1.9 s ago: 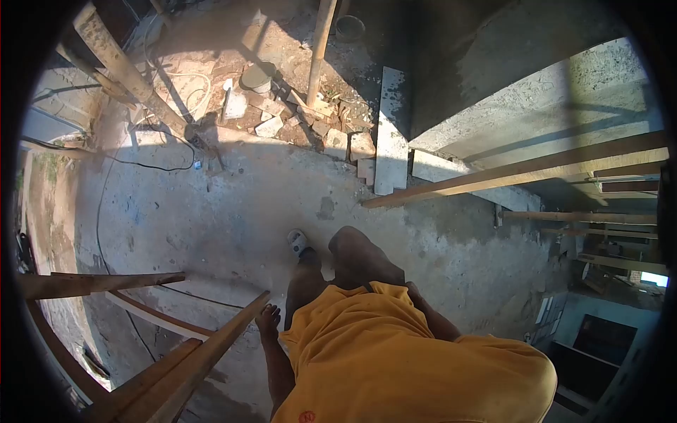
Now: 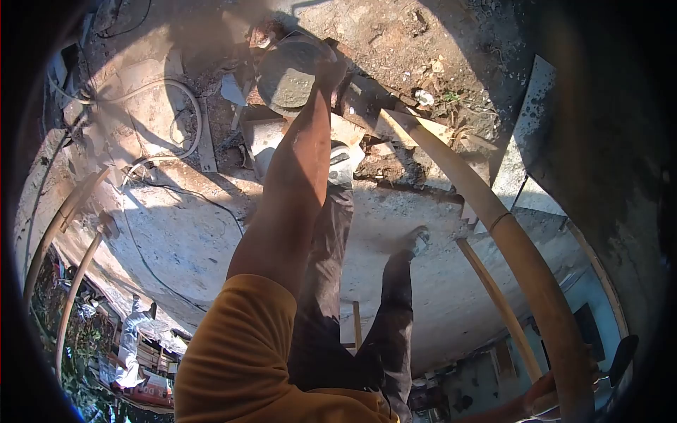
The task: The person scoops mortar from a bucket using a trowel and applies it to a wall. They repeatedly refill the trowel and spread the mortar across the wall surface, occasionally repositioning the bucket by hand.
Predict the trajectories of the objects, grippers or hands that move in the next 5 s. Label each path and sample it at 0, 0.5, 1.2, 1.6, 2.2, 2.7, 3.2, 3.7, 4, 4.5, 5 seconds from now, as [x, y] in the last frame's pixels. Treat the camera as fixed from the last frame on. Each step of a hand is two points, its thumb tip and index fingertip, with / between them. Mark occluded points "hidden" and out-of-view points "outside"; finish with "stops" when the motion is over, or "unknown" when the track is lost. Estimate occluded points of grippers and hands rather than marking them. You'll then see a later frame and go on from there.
bucket of mortar with wire handle: [293, 76] [302, 82] [418, 313] [463, 329] [473, 262] [463, 189] [461, 188] [452, 183] stops
wooden-handled metal trowel: [611, 372] [613, 375] [551, 325] [474, 356] [490, 348] [516, 279] [491, 249] [477, 204] [459, 199] [566, 245] [630, 301]
left hand: [341, 56]/[332, 52] [288, 89]/[272, 90] [434, 322]/[424, 301] [465, 340]/[464, 328] [484, 284]/[475, 282] [468, 203]/[470, 206] [477, 208]/[473, 208] [452, 177]/[450, 177] [417, 195]/[411, 190] [525, 356]/[528, 337] [455, 344]/[436, 331]
right hand: [579, 364]/[599, 358] [570, 361]/[590, 359] [531, 338]/[528, 326] [465, 366]/[464, 362] [479, 363]/[476, 366] [510, 299]/[512, 298] [488, 269]/[491, 268] [471, 218]/[474, 216] [458, 218]/[458, 215] [554, 265]/[555, 260] [627, 313]/[623, 309]

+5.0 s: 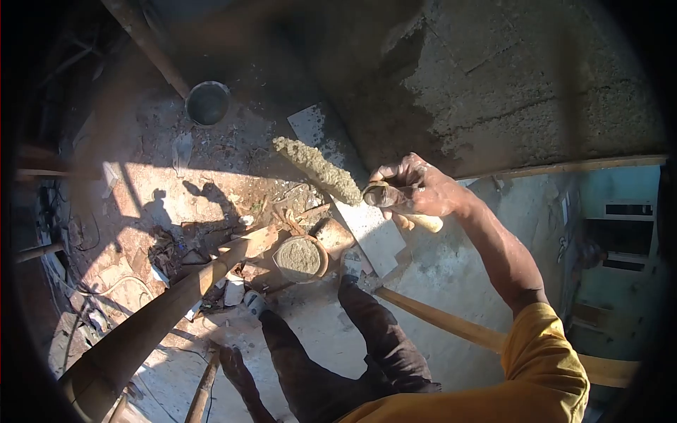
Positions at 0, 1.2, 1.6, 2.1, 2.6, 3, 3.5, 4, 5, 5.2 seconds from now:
wooden-handled metal trowel: [338, 182] [310, 270] [311, 211] [392, 139] [303, 262] [314, 251] [328, 199] [326, 269] [299, 192] [305, 192]
left hand: [236, 354]/[226, 348] [257, 340]/[242, 339] [266, 339]/[254, 342] [273, 341]/[262, 346] [261, 342]/[251, 342] [261, 341]/[252, 343] [275, 336]/[268, 340] [267, 333]/[260, 337] [270, 335]/[265, 340] [274, 331]/[269, 335]
right hand: [377, 189]/[380, 194] [312, 283]/[316, 283] [319, 237]/[325, 225] [394, 161]/[399, 170] [306, 272]/[311, 270] [314, 268]/[320, 263] [345, 203]/[344, 207] [328, 277]/[334, 276] [309, 213]/[314, 206] [322, 197]/[321, 198]

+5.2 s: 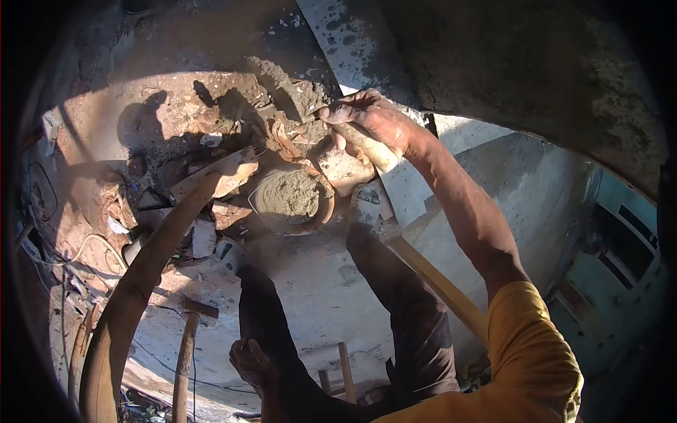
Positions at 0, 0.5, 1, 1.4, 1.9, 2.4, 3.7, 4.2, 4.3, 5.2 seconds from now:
wooden-handled metal trowel: [301, 102] [341, 218] [303, 214] [345, 96] [454, 41] [309, 207] outside [308, 205] [307, 194] [461, 100]
left hand: [251, 342]/[245, 345] [241, 341]/[233, 341] [228, 345]/[221, 344] [241, 348]/[238, 351] [250, 349]/[246, 349] [234, 347]/[234, 348] [241, 348]/[240, 352] [236, 345]/[235, 350] [235, 345]/[235, 350] [252, 348]/[251, 353]
right hand: [344, 118]/[340, 119] [352, 241]/[361, 234] [303, 240]/[308, 238] [340, 138]/[357, 128] [440, 29]/[435, 40] [312, 232]/[317, 229] outside [310, 223]/[316, 220] [294, 216]/[301, 213] [488, 133]/[482, 146]

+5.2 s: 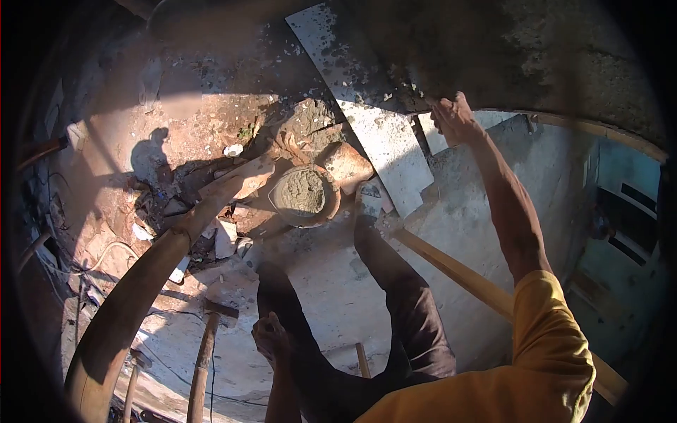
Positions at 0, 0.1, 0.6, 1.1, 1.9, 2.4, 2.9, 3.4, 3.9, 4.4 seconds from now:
wooden-handled metal trowel: [415, 90] [488, 70] [324, 201] [342, 187] [429, 143] [402, 112] [416, 126] [429, 137] [453, 137] [467, 136]
left hand: [273, 316]/[272, 323] [273, 318]/[271, 325] [256, 320]/[254, 323] [252, 318]/[251, 322] [275, 309]/[274, 316] [274, 305]/[272, 311] [279, 300]/[275, 307] [282, 300]/[279, 308] [284, 300]/[282, 309] [277, 300]/[274, 309]
right hand: [437, 108]/[437, 119] [482, 99]/[483, 113] [324, 219]/[328, 217] [339, 210]/[349, 208] [439, 157]/[437, 169] [399, 133]/[403, 133] [416, 146]/[420, 148] [426, 157]/[429, 160] [444, 154]/[446, 159] [459, 155]/[462, 159]

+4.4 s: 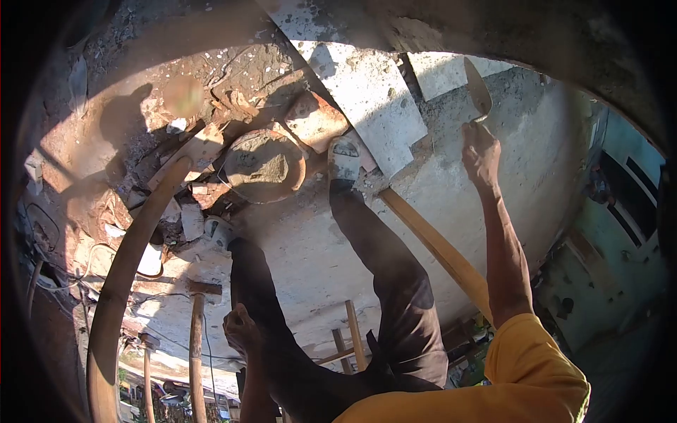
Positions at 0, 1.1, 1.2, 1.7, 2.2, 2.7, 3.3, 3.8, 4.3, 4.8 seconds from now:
wooden-handled metal trowel: [479, 95] [269, 181] [272, 180] [317, 190] [437, 102] [459, 48] [581, 112] [495, 52] [502, 88] [494, 84]
left hand: [239, 307]/[239, 314] [221, 321]/[220, 324] [219, 321]/[219, 324] [231, 321]/[232, 326] [251, 314]/[251, 321] [254, 308]/[254, 316] [253, 310]/[252, 317] [242, 307]/[243, 315] stops
right hand: [466, 121]/[468, 125] [270, 198]/[271, 198] [280, 204]/[281, 202] [368, 221]/[364, 216] [443, 150]/[443, 143] [439, 88]/[450, 83] [559, 154]/[554, 157] [476, 96]/[482, 100] [477, 128]/[483, 134] [472, 125]/[475, 129]

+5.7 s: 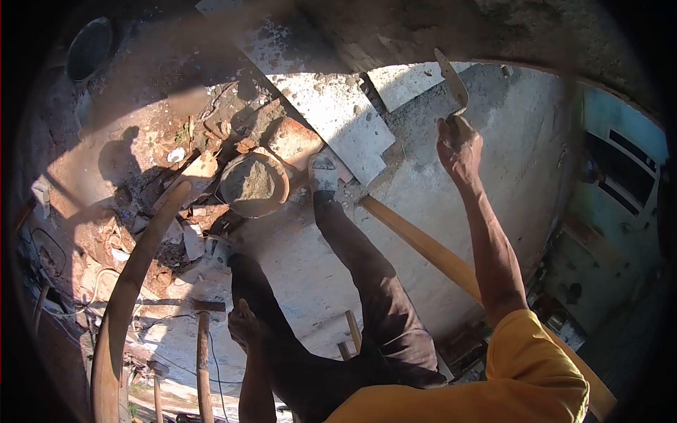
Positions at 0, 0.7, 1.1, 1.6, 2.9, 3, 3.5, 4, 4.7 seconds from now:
wooden-handled metal trowel: [455, 89] [292, 204] [255, 193] [251, 201] [306, 214] [279, 199] [252, 200] hidden [297, 222]
left hand: [241, 301]/[245, 312] [227, 311]/[232, 317] [219, 323]/[224, 325] [213, 323]/[216, 324] [232, 332]/[231, 330] [235, 333]/[230, 331] [214, 335]/[209, 335] [201, 348]/[201, 344] [232, 355]/[234, 354]
right hand: [437, 120]/[443, 126] [308, 213]/[310, 206] [260, 206]/[268, 199] [256, 221]/[259, 222] [329, 230]/[336, 223] [295, 215]/[299, 209] [262, 221]/[269, 219] unknown

